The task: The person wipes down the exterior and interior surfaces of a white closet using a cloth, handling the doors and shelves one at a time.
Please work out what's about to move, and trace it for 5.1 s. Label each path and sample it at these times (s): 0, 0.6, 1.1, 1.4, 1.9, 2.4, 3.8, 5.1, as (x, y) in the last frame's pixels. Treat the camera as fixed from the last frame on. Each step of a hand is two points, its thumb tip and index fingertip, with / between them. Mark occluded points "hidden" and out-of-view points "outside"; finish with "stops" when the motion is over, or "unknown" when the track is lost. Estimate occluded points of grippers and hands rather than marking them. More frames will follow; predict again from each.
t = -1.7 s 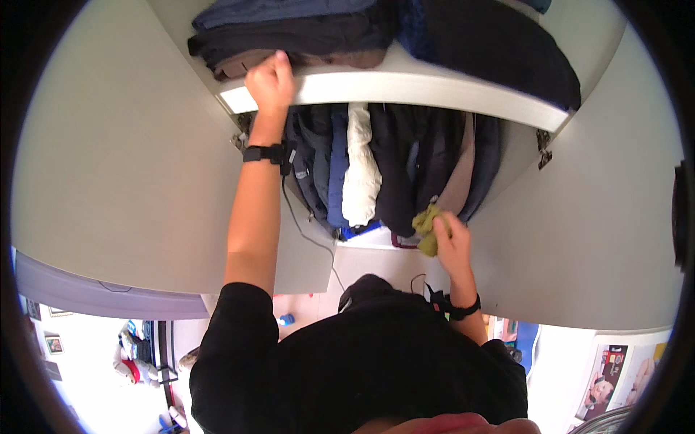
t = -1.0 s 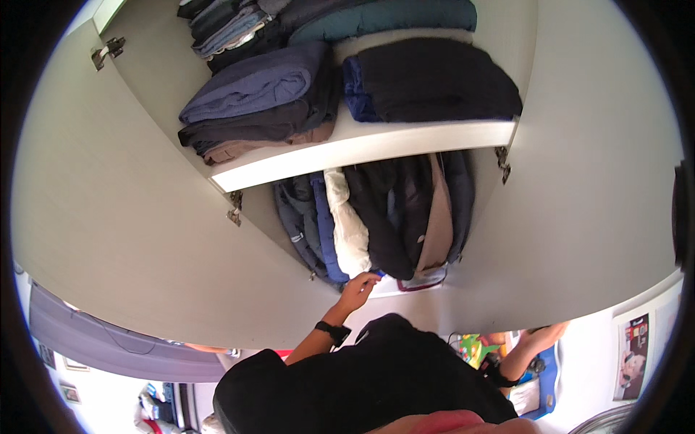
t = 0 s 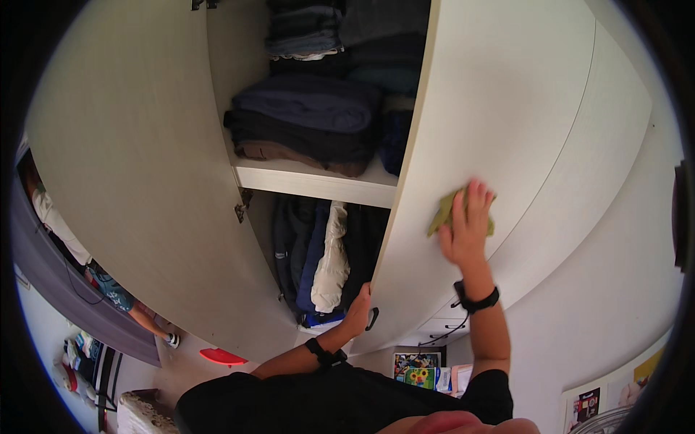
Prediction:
olive green cleaning cloth: (454, 213) (503, 28) (418, 257) (452, 194) (516, 17) hidden (453, 67) (491, 168)
white closet door with black handle: (478, 163) (470, 165) (463, 171) (460, 172) (463, 175) (466, 170) (456, 192) (459, 167)
left hand: (372, 296)/(378, 285) (373, 288)/(371, 277) (367, 268)/(370, 263) (366, 257)/(370, 254) (369, 249)/(373, 249) (374, 245)/(377, 243) (369, 245)/(372, 242) (363, 251)/(367, 246)
right hand: (444, 220)/(456, 190) (491, 15)/outside (402, 262)/(401, 247) (435, 199)/(433, 172) outside outside (467, 20)/outside (484, 160)/(512, 122)

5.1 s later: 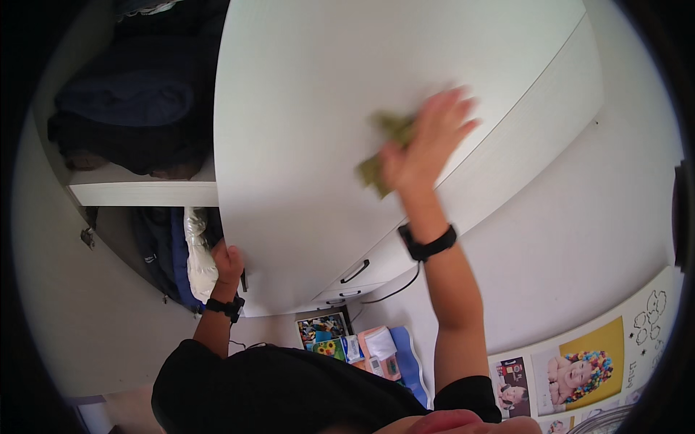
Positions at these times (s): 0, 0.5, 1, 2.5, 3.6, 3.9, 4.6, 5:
olive green cleaning cloth: (391, 150) (513, 151) (371, 185) (520, 144) (312, 380) (307, 382) (318, 341) (292, 339)
white closet door with black handle: (71, 293) (71, 293) (71, 293) (71, 293) (71, 293) (57, 290) (73, 227) (154, 160)
left hand: (232, 247)/(237, 235) (226, 248)/(234, 243) (222, 247)/(224, 244) (259, 243)/(240, 227) (177, 379)/(173, 374) (86, 405)/(83, 388) (154, 365)/(161, 353) (229, 327)/(225, 308)
right hand: (380, 137)/(433, 89) (542, 138)/(559, 140) (347, 194)/(391, 137) (549, 121)/(579, 118) (310, 362)/(304, 369) (316, 363)/(304, 370) (331, 333)/(320, 332) (313, 338)/(305, 329)

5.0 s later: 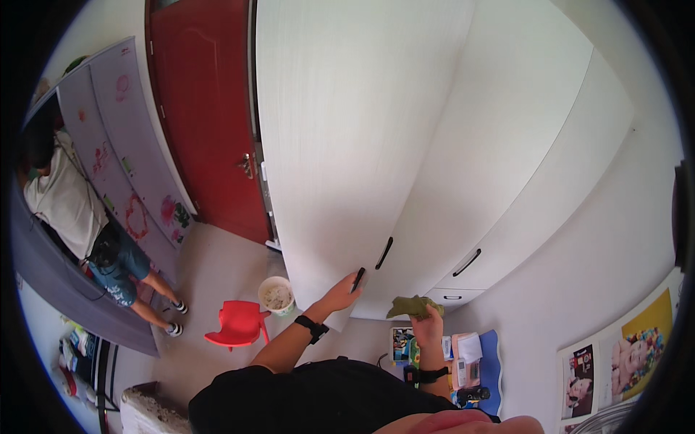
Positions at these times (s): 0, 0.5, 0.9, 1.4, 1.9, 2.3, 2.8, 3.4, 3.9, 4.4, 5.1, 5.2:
olive green cleaning cloth: (414, 307) (476, 180) (368, 122) (486, 17) hidden hidden hidden (505, 174) (437, 252) (408, 318) (406, 309) (406, 310)
white closet door with black handle: (342, 146) (346, 124) stops
left hand: (363, 290)/(362, 276) (338, 230)/(346, 215) (310, 168)/(315, 147) (310, 177)/(312, 155) (391, 205)/(401, 192) (431, 188)/(443, 172) (428, 185)/(438, 168) (428, 183)/(438, 166) (425, 204)/(440, 190) (398, 327)/(399, 324) (397, 316)/(393, 312) (398, 315)/(394, 310)
right hand: (432, 307)/(426, 299) (493, 198)/(493, 173) (365, 149)/(351, 114) (461, 29)/outside (491, 14)/outside (539, 57)/(553, 38) (573, 87)/(590, 78) (480, 177)/(500, 154) (441, 254)/(438, 244) (424, 303)/(413, 309) (414, 307)/(406, 304) (416, 304)/(406, 306)

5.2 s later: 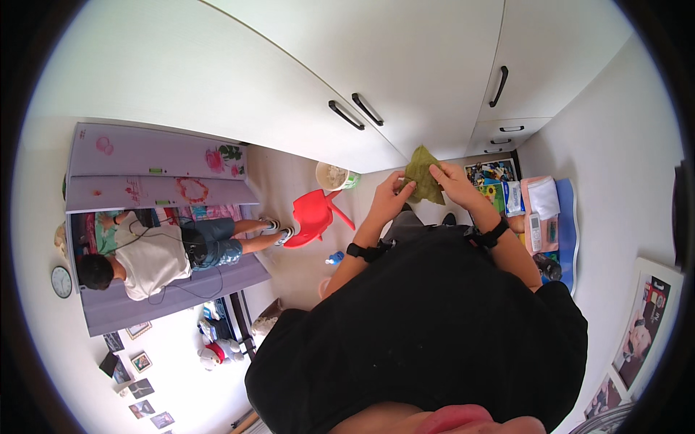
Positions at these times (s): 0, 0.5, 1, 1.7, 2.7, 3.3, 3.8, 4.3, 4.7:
olive green cleaning cloth: (424, 176) (428, 174) (417, 180) (424, 181) outside outside hidden outside hidden
left hand: (414, 185)/(412, 177) (406, 175)/(409, 172) (380, 170)/(388, 173) (425, 142)/(430, 136) (258, 125)/(245, 115) (264, 115)/(240, 108) (270, 112)/(245, 106) unknown
right hand: (430, 169)/(423, 170) (443, 161)/(430, 169) (447, 176)/(441, 174) (423, 199)/(410, 173) outside unknown

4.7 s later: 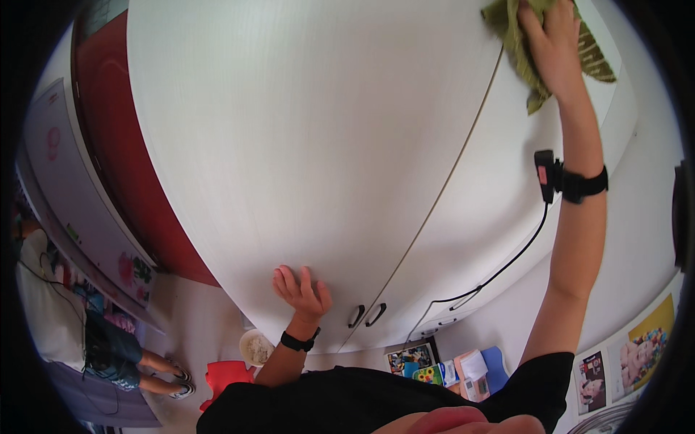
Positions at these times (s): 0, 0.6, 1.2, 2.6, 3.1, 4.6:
olive green cleaning cloth: (543, 46) (462, 193) (560, 31) (397, 238) (539, 141) (478, 259)
left hand: (317, 283)/(301, 266) (250, 271)/(207, 261) (230, 270)/(214, 253) (213, 266)/(202, 253) (213, 266)/(205, 253) (259, 272)/(234, 260)
right hand: (526, 16)/outside (447, 210)/(494, 148) (549, 2)/outside (372, 254)/(376, 212) (537, 127)/(565, 108) (477, 248)/(481, 243)

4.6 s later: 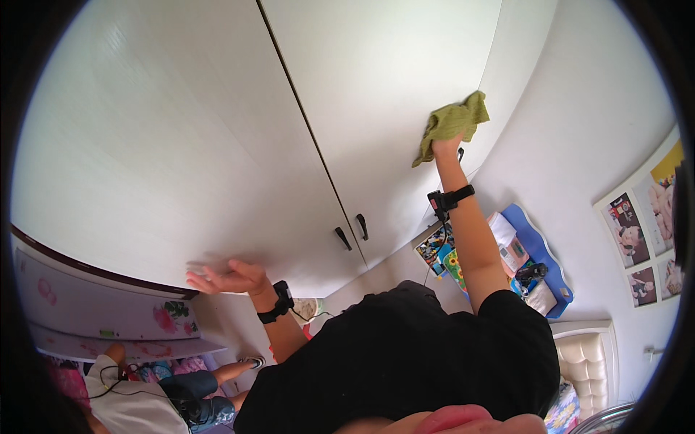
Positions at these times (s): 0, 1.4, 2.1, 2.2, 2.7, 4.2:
olive green cleaning cloth: (452, 125) (454, 138) (452, 122) (465, 131) (449, 174) (560, 200)
white closet door with black handle: (510, 65) (510, 65) (510, 65) (510, 65) (486, 81) (573, 98)
left hand: (226, 261)/(197, 267) (395, 166)/(400, 147) (382, 163)/(390, 144) (383, 165)/(393, 144) (384, 160)/(395, 140) (493, 200)/(504, 200)
right hand: (445, 113)/(448, 107) (426, 139)/(434, 131) (435, 121)/(446, 103) (451, 135)/(459, 125) (445, 166)/(445, 163) (559, 188)/(561, 179)

